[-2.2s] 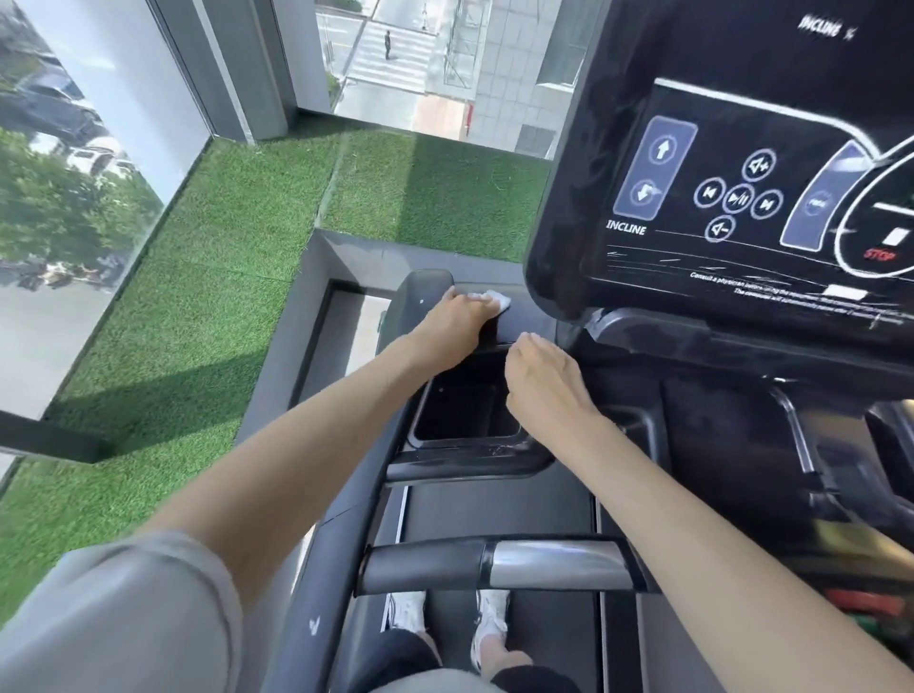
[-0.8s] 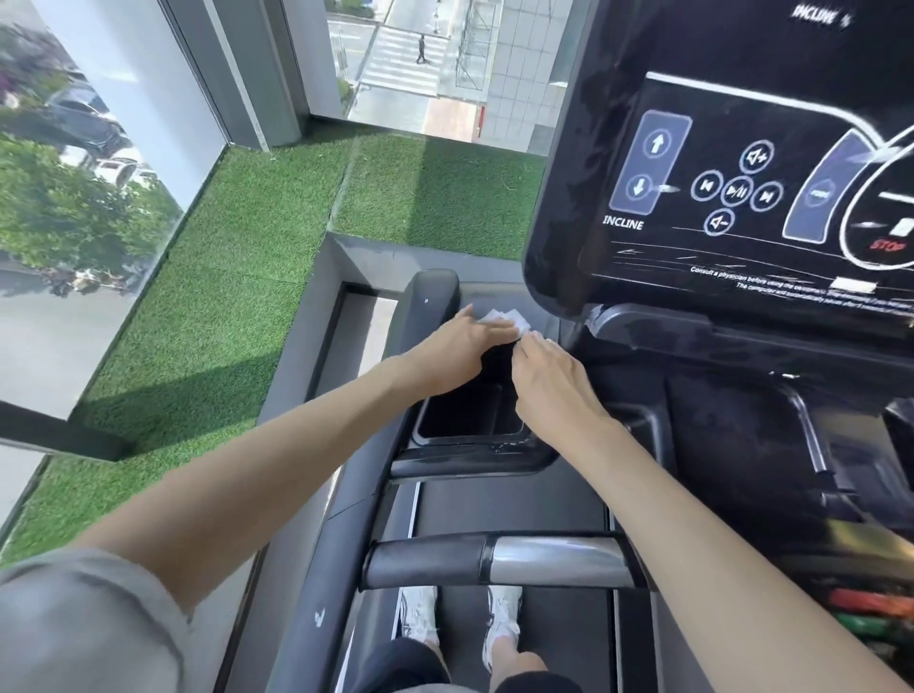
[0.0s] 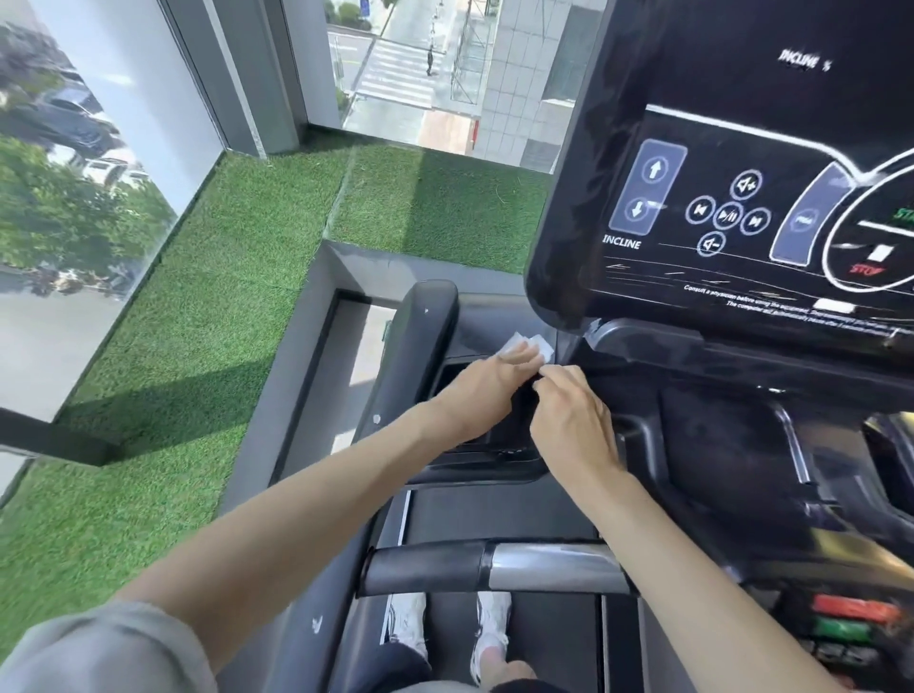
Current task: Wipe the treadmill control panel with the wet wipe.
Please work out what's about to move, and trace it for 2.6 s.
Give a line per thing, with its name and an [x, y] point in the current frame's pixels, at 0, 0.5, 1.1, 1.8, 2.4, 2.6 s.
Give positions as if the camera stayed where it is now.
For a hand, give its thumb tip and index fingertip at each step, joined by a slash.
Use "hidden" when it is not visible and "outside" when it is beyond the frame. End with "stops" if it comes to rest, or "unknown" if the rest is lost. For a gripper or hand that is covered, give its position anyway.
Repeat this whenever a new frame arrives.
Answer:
white wet wipe: [527, 349] [504, 331] [479, 312] [546, 357] [536, 451] [499, 455]
left hand: [484, 384]/[538, 373] [513, 318]/[522, 325] [469, 329]/[476, 325] [530, 390]/[546, 370] [478, 487]/[547, 449] [438, 493]/[499, 453]
right hand: [557, 404]/[544, 408] [534, 425]/[532, 387] [538, 389]/[520, 381] [616, 434]/[586, 417] [576, 464]/[545, 471] [607, 446]/[548, 407]

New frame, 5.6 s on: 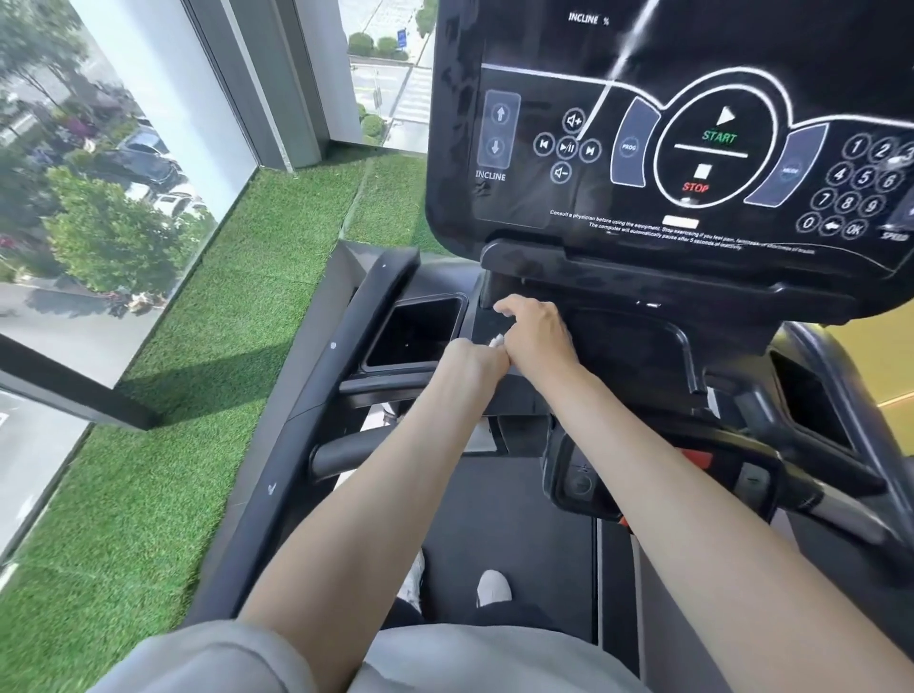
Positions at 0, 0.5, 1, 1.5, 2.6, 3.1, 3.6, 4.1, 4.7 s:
white wet wipe: [497, 342] [428, 306] [438, 288] [463, 291] [433, 325] [423, 306] [423, 329] [423, 318] [403, 328]
left hand: [451, 353]/[452, 364] [424, 323]/[439, 294] [434, 317]/[422, 288] [461, 303]/[451, 312] [433, 289]/[432, 288] [373, 307]/[376, 290] [398, 326]/[397, 304] [425, 319]/[423, 308] [409, 308]/[422, 314]
right hand: [517, 336]/[497, 302] [460, 324]/[445, 327] [450, 294]/[444, 293] [457, 306]/[454, 305] [447, 303]/[459, 294] [462, 319]/[460, 316] [424, 302]/[419, 304] [435, 326]/[414, 307] [418, 309]/[415, 302]

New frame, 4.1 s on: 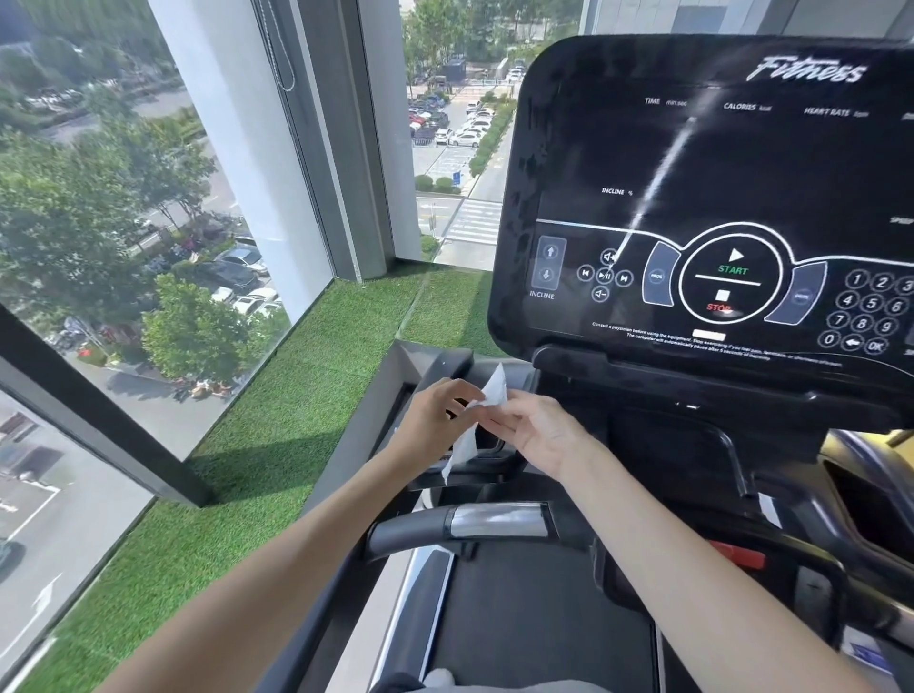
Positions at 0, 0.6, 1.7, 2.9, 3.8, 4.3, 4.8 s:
white wet wipe: [483, 407] [466, 415] [450, 408] [475, 418] [468, 422] [422, 411] [463, 422]
left hand: [485, 408]/[483, 399] [472, 398]/[482, 404] [401, 372]/[405, 371] [438, 394]/[458, 409] [416, 386]/[429, 395] [434, 407]/[439, 397] [440, 405]/[451, 433]
right hand: [493, 415]/[476, 397] [479, 399]/[477, 393] [522, 394]/[523, 394] [500, 415]/[480, 394] [516, 399]/[486, 375] [468, 385]/[455, 427] [474, 401]/[459, 389]

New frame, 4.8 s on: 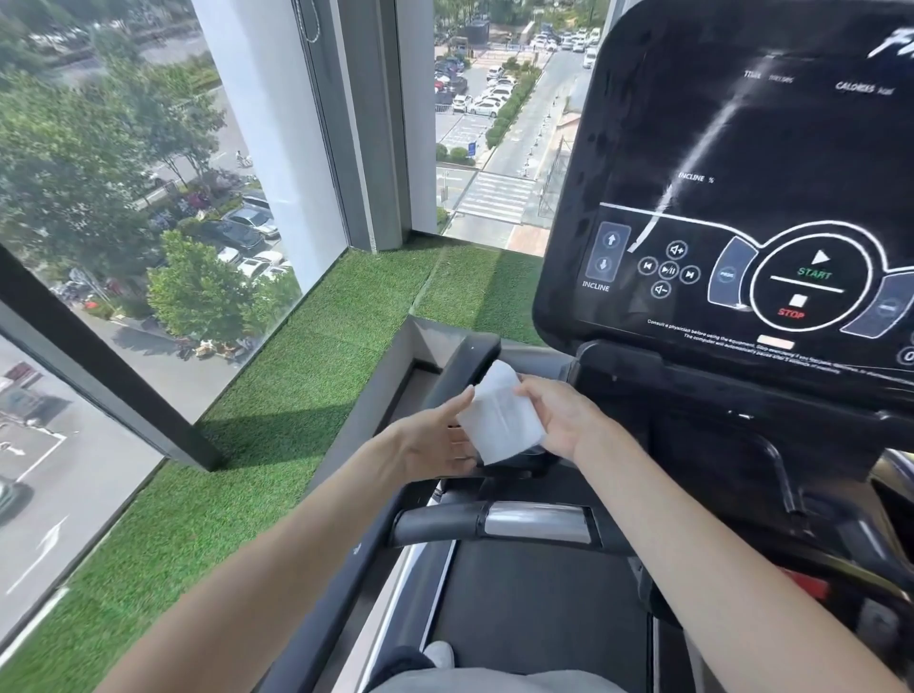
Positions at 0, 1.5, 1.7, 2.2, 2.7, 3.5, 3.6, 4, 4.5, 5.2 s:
white wet wipe: [500, 416] [479, 417] [454, 416] [538, 444] [471, 442] [506, 404] [539, 425] [544, 389] [550, 471] [497, 446]
left hand: [478, 397]/[487, 427] [471, 413]/[491, 375] [442, 416]/[450, 415] [506, 452]/[526, 440] [442, 446]/[453, 447] [503, 403]/[505, 418] [524, 428]/[527, 437] [534, 388]/[538, 391] [520, 467]/[540, 470] [475, 442]/[492, 441]
right hand: [512, 394]/[496, 380] [519, 404]/[509, 414] [541, 422]/[529, 431] [556, 422]/[536, 426] [576, 425]/[552, 424] [614, 418]/[586, 406] [616, 420]/[586, 409] [615, 416]/[590, 413] [600, 416]/[573, 411] [589, 423]/[560, 420]

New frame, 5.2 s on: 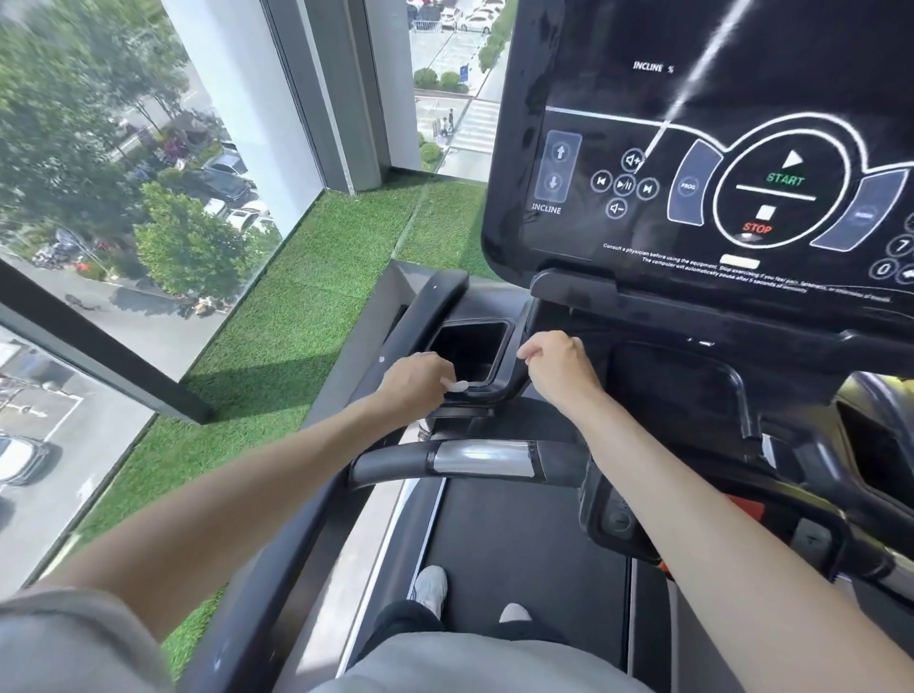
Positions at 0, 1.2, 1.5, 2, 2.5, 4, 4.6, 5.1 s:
white wet wipe: [456, 386] hidden hidden [517, 297] [484, 387] [502, 377] [500, 374] [576, 343]
left hand: [432, 383]/[451, 381] [494, 276]/[503, 279] [469, 249]/[477, 253] [491, 293]/[512, 291] [444, 382]/[482, 393] [508, 371]/[510, 378] [496, 368]/[478, 387] [560, 347]/[569, 341]
right hand: [544, 358]/[517, 356] [519, 374]/[504, 362] [525, 371]/[506, 359] [535, 371]/[513, 353] [510, 374]/[498, 356] [560, 375]/[543, 346] [560, 364]/[528, 362] [611, 359]/[588, 357]

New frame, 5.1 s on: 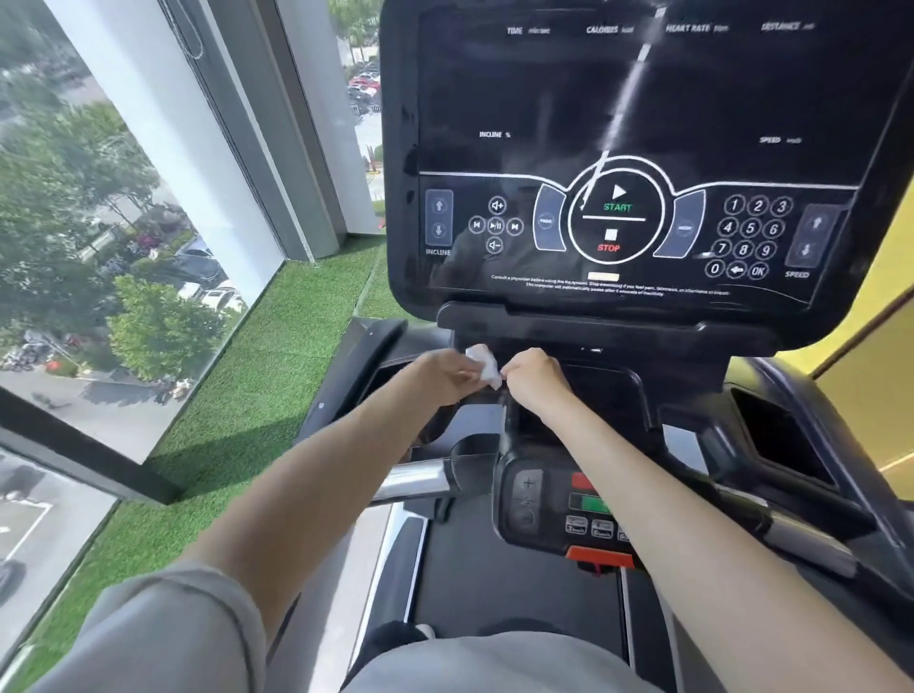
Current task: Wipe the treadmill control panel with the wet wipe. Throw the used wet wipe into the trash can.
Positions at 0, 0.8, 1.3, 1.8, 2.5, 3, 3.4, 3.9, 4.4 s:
white wet wipe: [484, 364] [461, 370] [550, 414] [451, 358] outside hidden hidden hidden hidden
left hand: [473, 370]/[477, 363] [460, 371]/[453, 384] [564, 413]/[562, 410] [455, 362]/[446, 344] outside unknown
right hand: [520, 375]/[503, 376] [560, 391]/[537, 392] [599, 374]/[585, 373] [564, 359]/[545, 361] outside unknown

